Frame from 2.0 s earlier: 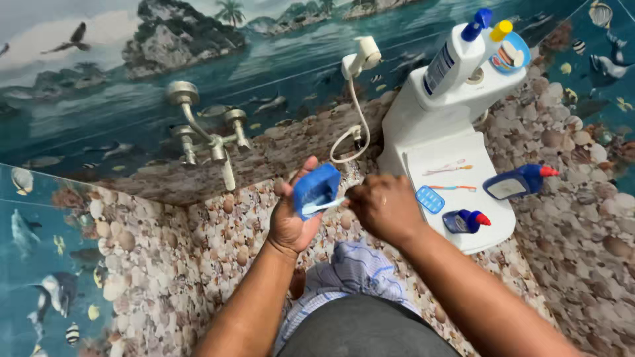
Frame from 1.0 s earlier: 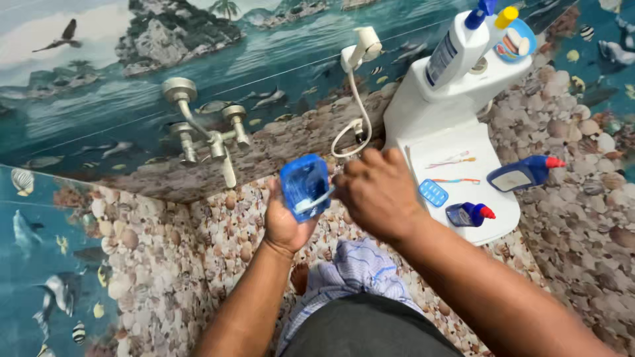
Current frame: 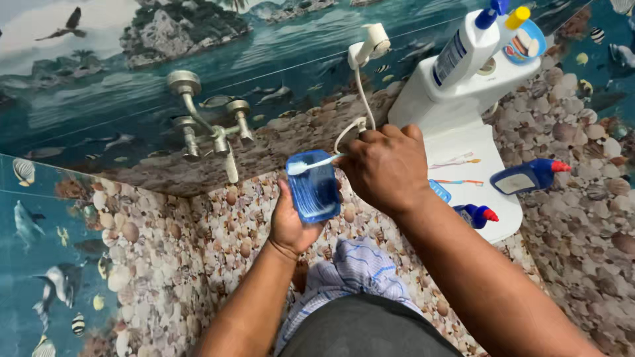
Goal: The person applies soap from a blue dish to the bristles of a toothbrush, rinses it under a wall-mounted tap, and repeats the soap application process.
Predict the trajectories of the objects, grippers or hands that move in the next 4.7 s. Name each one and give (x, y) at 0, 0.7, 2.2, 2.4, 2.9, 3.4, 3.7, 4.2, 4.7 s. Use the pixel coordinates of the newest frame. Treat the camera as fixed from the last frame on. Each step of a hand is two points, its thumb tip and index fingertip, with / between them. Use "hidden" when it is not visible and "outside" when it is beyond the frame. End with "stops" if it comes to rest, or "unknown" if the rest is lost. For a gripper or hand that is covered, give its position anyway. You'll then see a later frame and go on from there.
blue plastic soap dish: (314, 186) (317, 181) (321, 182) (319, 159) (311, 144) (313, 156) (303, 134) (304, 147) (278, 139)
white and light blue toothbrush: (325, 161) (331, 158) (341, 164) (358, 146) (347, 150) (352, 142) (342, 156) (334, 154) (303, 153)
left hand: (276, 176)/(322, 164) (282, 174)/(324, 164) (291, 165)/(329, 158) (284, 145)/(330, 138) (280, 134)/(307, 106) (294, 139)/(313, 117) (283, 128)/(293, 101) (266, 142)/(306, 115) (229, 139)/(273, 106)
right hand: (342, 165)/(355, 165) (343, 165)/(356, 164) (366, 174)/(356, 157) (385, 164)/(377, 152) (374, 165)/(371, 161) (374, 158)/(377, 158) (364, 168)/(366, 168) (348, 167)/(359, 170) (323, 164)/(341, 165)

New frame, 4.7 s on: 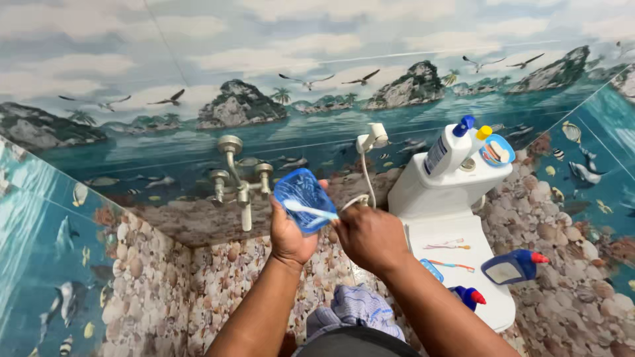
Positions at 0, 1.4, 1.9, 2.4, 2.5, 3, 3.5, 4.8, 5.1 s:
blue plastic soap dish: (304, 199) (308, 213) (299, 206) (297, 211) (302, 219) (302, 223) (303, 221) (304, 220) (300, 215)
white and light blue toothbrush: (321, 213) (340, 212) (327, 223) (324, 219) (331, 206) (336, 209) (340, 211) (320, 250) (306, 254)
left hand: (268, 194)/(304, 175) (287, 205)/(313, 192) (286, 204)/(300, 185) (279, 204)/(297, 193) (283, 209)/(302, 200) (272, 206)/(305, 206) (275, 201)/(311, 204) (277, 219)/(293, 211) (266, 214)/(288, 207)
right hand: (336, 223)/(350, 227) (356, 211)/(354, 200) (346, 231)/(344, 229) (347, 216)/(338, 211) (348, 205)/(343, 203) (352, 206)/(346, 202) (355, 207)/(351, 203) (331, 257)/(340, 266) (321, 258)/(324, 274)

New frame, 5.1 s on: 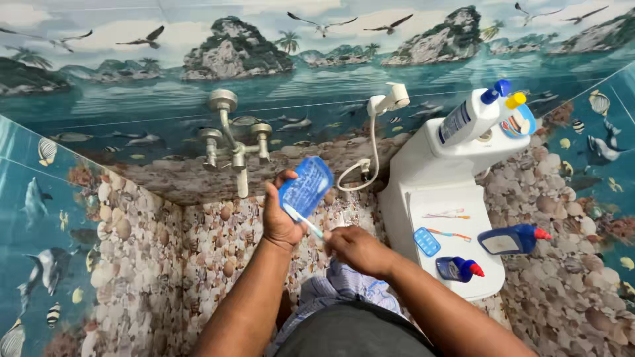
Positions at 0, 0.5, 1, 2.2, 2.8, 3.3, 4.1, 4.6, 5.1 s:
blue plastic soap dish: (307, 186) (312, 196) (320, 204) (322, 210) (327, 205) (327, 207) (316, 205) (330, 213) (336, 217)
white and light blue toothbrush: (313, 228) (330, 204) (344, 200) (352, 191) (348, 198) (344, 201) (353, 194) (351, 187) (357, 193)
left hand: (268, 186)/(293, 177) (285, 190)/(298, 178) (299, 199)/(311, 179) (307, 209)/(311, 187) (319, 212)/(320, 182) (319, 212)/(318, 183) (316, 217)/(314, 187) (338, 235)/(318, 196) (327, 236)/(333, 201)
right hand: (330, 233)/(332, 249) (342, 211)/(353, 213) (359, 209)/(367, 214) (368, 194)/(372, 188) (357, 210)/(357, 219) (354, 208)/(356, 209) (362, 201)/(364, 204) (343, 208)/(344, 213) (352, 211)/(353, 216)

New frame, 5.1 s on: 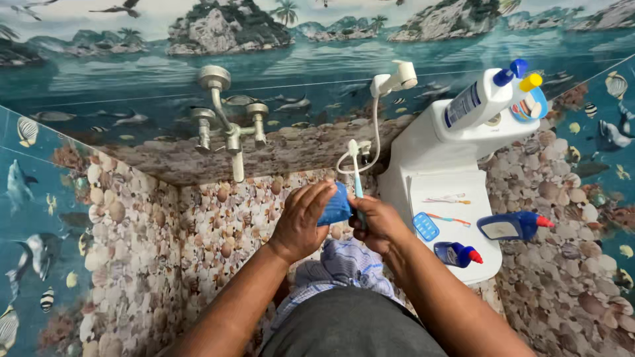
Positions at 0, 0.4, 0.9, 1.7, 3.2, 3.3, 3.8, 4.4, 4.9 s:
blue plastic soap dish: (335, 204) (338, 217) (337, 218) (314, 207) (315, 213) (316, 218) (309, 217) (309, 207) (302, 200)
white and light blue toothbrush: (357, 179) (361, 181) (362, 175) (342, 211) (334, 217) (343, 197) (335, 199) (339, 203) (345, 201)
left hand: (325, 224)/(332, 189) (334, 235)/(337, 191) (329, 210)/(326, 196) (290, 194)/(303, 191) (292, 197)/(315, 191) (295, 197)/(314, 194) (286, 196)/(311, 192) (281, 189)/(298, 182) (273, 187)/(290, 180)
right hand: (352, 198)/(352, 203) (354, 197)/(353, 207) (355, 194)/(353, 203) (359, 209)/(369, 213) (352, 208)/(365, 210) (353, 204)/(366, 208) (348, 205)/(360, 205) (348, 208)/(360, 208) (352, 207)/(369, 210)

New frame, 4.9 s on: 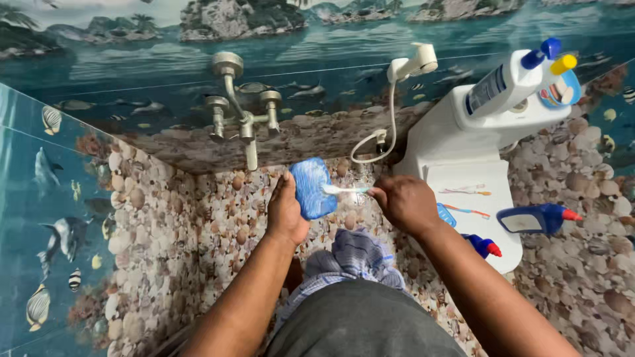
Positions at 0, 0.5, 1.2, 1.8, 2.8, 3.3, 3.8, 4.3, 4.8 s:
blue plastic soap dish: (313, 188) (306, 182) (310, 189) (316, 184) (324, 197) (317, 195) (312, 191) (318, 199) (302, 186)
white and light blue toothbrush: (357, 189) (350, 201) (341, 177) (357, 184) (347, 184) (342, 194) (336, 208) (342, 173) (340, 198)
left hand: (284, 174)/(301, 167) (274, 170)/(299, 161) (294, 185)/(304, 178) (320, 196)/(315, 196) (321, 199)/(322, 178) (294, 184)/(309, 171) (292, 180)/(303, 177) (293, 179)/(305, 176) (295, 177)/(295, 169)
right hand: (365, 196)/(381, 199) (358, 202)/(369, 203) (356, 177)/(372, 181) (363, 184)/(373, 190) (358, 184)/(374, 190) (357, 190)/(373, 195) (348, 199)/(364, 203) (351, 182)/(365, 188) (351, 197)/(367, 204)

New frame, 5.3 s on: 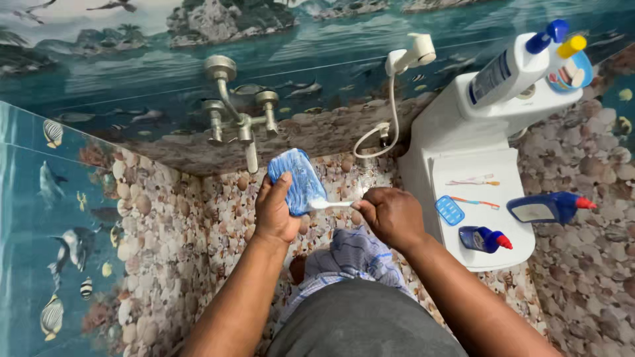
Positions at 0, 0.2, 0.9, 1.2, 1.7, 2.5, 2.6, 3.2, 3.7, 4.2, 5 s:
blue plastic soap dish: (297, 181) (308, 199) (295, 198) (297, 203) (293, 182) (311, 171) (316, 171) (327, 207) (307, 202) (309, 187) (317, 176)
white and light blue toothbrush: (343, 204) (342, 187) (334, 200) (334, 185) (333, 189) (353, 165) (352, 163) (358, 168) (350, 201) (354, 193) (341, 203)
left hand: (287, 176)/(286, 164) (299, 193)/(305, 176) (287, 193)/(293, 174) (287, 194)/(298, 175) (283, 178)/(291, 157) (291, 166)/(303, 155) (298, 170)/(310, 161) (307, 186)/(316, 184) (280, 180)/(292, 184) (276, 168)/(288, 170) (281, 170)/(291, 166)
right hand: (354, 201)/(369, 207) (353, 186)/(368, 193) (344, 201)/(355, 211) (345, 190)/(353, 203) (345, 192)/(350, 207) (350, 182)/(347, 193) (347, 183)/(344, 190) (349, 188)/(346, 201) (359, 200)/(361, 208) (362, 201)/(362, 208) (355, 202)/(362, 207)

